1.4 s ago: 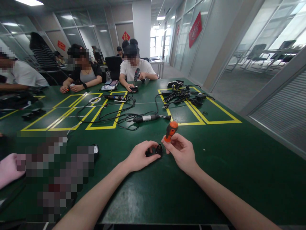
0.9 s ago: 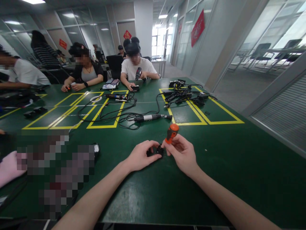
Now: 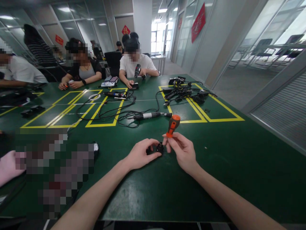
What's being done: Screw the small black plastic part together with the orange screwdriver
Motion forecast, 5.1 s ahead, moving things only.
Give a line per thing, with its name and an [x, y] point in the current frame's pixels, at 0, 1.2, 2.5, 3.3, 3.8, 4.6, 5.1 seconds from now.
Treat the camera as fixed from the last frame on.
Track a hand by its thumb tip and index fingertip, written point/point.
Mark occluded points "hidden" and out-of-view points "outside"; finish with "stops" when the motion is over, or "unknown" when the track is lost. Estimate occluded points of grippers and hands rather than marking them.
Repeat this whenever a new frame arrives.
orange and black screwdriver: [172, 128] [177, 133] [181, 137] [176, 143] [181, 137] [179, 135] [178, 135]
left hand: [160, 155]/[160, 146] [161, 156]/[161, 149] [158, 156]/[161, 150] [156, 157]/[160, 150] [155, 171]/[158, 154] [149, 145]/[158, 145] [151, 141]/[161, 147]
right hand: [167, 138]/[164, 140] [168, 140]/[167, 144] [169, 144]/[172, 148] [166, 147]/[166, 148] [166, 144]/[167, 146] [168, 145]/[167, 145] [169, 143]/[165, 146]

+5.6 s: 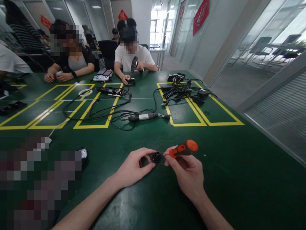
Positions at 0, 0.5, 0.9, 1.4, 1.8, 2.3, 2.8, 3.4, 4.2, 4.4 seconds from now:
orange and black screwdriver: [180, 150] [181, 155] [182, 148] [179, 141] [174, 137] [177, 137] [170, 152] [175, 146] [174, 143] [174, 141]
right hand: [165, 155]/[166, 162] [165, 157]/[165, 158] [170, 154]/[164, 157] [170, 149]/[166, 155] [165, 148]/[164, 152] [166, 149]/[165, 150] [163, 158]/[163, 158] [165, 155]/[166, 160] [166, 153]/[162, 155] [167, 152]/[164, 153]

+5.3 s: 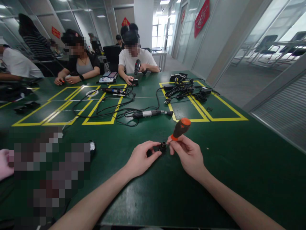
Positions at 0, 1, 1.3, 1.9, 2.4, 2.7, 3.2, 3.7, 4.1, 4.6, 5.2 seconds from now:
orange and black screwdriver: [178, 132] [183, 133] [183, 131] [184, 131] [187, 129] [186, 131] [181, 132] [185, 132] stops
right hand: [171, 141]/[170, 146] [171, 142]/[172, 144] [173, 140]/[169, 143] [175, 140]/[170, 143] [177, 138]/[170, 142] [176, 141]/[174, 143] [172, 141]/[171, 145] stops

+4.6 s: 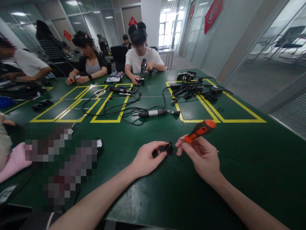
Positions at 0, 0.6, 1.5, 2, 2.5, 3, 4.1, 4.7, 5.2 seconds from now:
orange and black screwdriver: [196, 133] [195, 133] [190, 134] [187, 139] [188, 134] [189, 135] stops
right hand: [181, 143]/[179, 142] [180, 142]/[180, 142] [177, 144]/[178, 148] [176, 148]/[177, 146] [180, 144]/[177, 148] [178, 145]/[177, 148] [175, 146]/[179, 152] [177, 145]/[178, 149] [179, 145]/[177, 147]

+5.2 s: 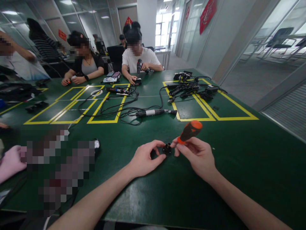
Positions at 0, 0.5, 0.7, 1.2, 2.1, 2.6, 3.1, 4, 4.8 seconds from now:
orange and black screwdriver: [186, 134] [184, 134] [182, 141] [186, 136] [184, 139] [187, 128] [185, 144] [182, 133] [187, 131]
right hand: [175, 144]/[174, 145] [175, 144]/[174, 149] [174, 147]/[175, 152] [177, 145]/[176, 147] [172, 146]/[176, 150] [177, 142]/[174, 140] [170, 148]/[174, 149] [174, 142]/[174, 147] [179, 142]/[176, 143]

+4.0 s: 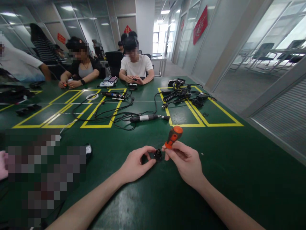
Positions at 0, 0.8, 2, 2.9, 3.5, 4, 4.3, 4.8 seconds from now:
orange and black screwdriver: [172, 139] [176, 137] [178, 140] [173, 146] [174, 140] [176, 142] [172, 140] [172, 138]

